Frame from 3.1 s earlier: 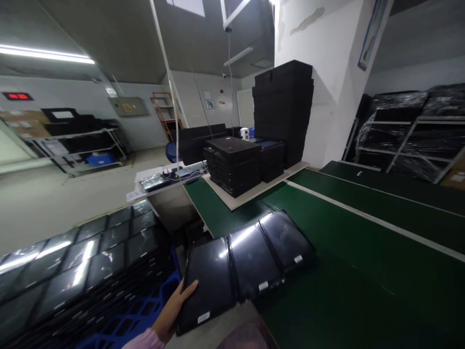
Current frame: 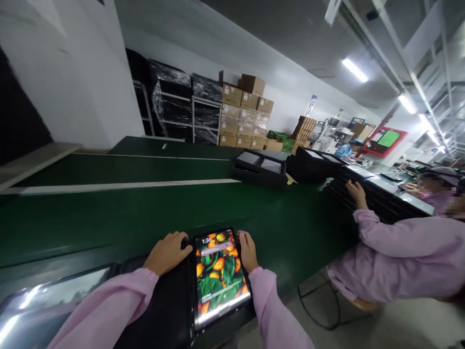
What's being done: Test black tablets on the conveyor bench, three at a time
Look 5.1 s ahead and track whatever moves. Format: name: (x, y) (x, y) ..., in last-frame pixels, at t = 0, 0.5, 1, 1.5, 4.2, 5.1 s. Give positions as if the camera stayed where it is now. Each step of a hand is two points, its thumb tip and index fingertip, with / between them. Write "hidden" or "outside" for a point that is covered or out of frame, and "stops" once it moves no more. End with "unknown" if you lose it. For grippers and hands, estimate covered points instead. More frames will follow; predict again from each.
black tray of three tablets: (160, 296) (154, 307) (164, 294) (157, 300) (153, 302) (150, 301)
left hand: (190, 243)/(189, 241) (191, 243)/(190, 238) outside/(160, 322) outside outside outside
right hand: (243, 232)/(238, 232) (242, 231)/(239, 232) (239, 232)/(239, 232) (240, 288)/(250, 258) (237, 274)/(245, 262) (234, 284)/(246, 259)

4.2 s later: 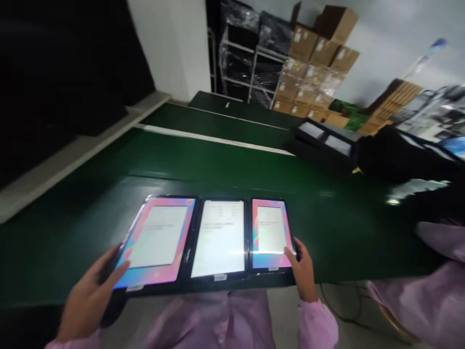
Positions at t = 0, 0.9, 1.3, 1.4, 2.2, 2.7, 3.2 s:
left hand: (127, 259)/(122, 244) (192, 307)/(203, 289) (193, 306)/(204, 290) (195, 306)/(205, 289) (205, 287)/(212, 262) (210, 291)/(215, 264) (225, 278)/(216, 250)
right hand: (286, 246)/(291, 237) (283, 254)/(292, 236) (282, 245)/(290, 233) (282, 245)/(290, 234) (283, 244)/(291, 236) (288, 242)/(291, 235) (267, 256)/(269, 239)

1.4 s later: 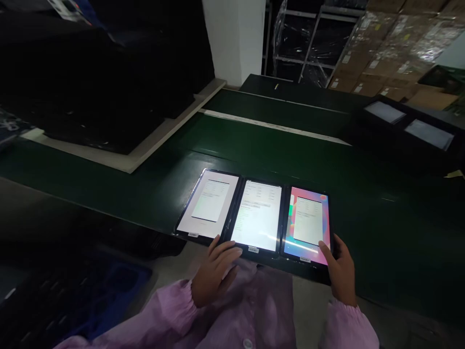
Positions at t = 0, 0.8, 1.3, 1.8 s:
left hand: (233, 264)/(242, 254) (241, 253)/(249, 235) (245, 258)/(251, 237) (259, 252)/(254, 225)
right hand: (320, 242)/(331, 234) (321, 241)/(332, 236) (329, 241)/(333, 235) (302, 247)/(306, 231)

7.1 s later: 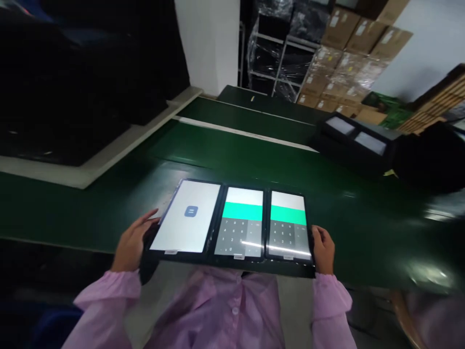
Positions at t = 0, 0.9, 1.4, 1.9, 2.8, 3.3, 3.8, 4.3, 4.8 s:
black tray of three tablets: (241, 222) (247, 217) (263, 222) (253, 225) (252, 226) (251, 227) (253, 225) (249, 226) (249, 226)
right hand: (315, 227)/(313, 227) (300, 215)/(312, 207) (313, 236)/(310, 229) (322, 246)/(322, 236) (308, 227)/(309, 217) (308, 227)/(308, 218) (331, 247)/(324, 240) (297, 237)/(299, 224) (258, 218)/(255, 208)

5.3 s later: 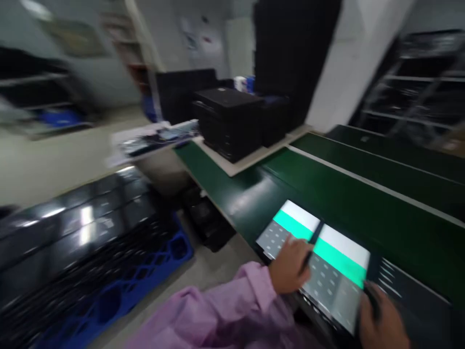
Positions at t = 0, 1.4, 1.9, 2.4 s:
left hand: (312, 273)/(320, 253) (276, 224)/(276, 221) unknown

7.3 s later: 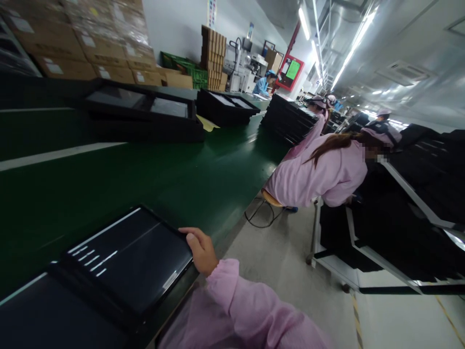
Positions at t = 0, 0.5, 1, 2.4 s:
black tray of three tablets: (47, 325) (60, 333) (127, 289) (98, 305)
right hand: (188, 233)/(178, 231) (209, 227)/(207, 219) (156, 296)/(152, 292) outside

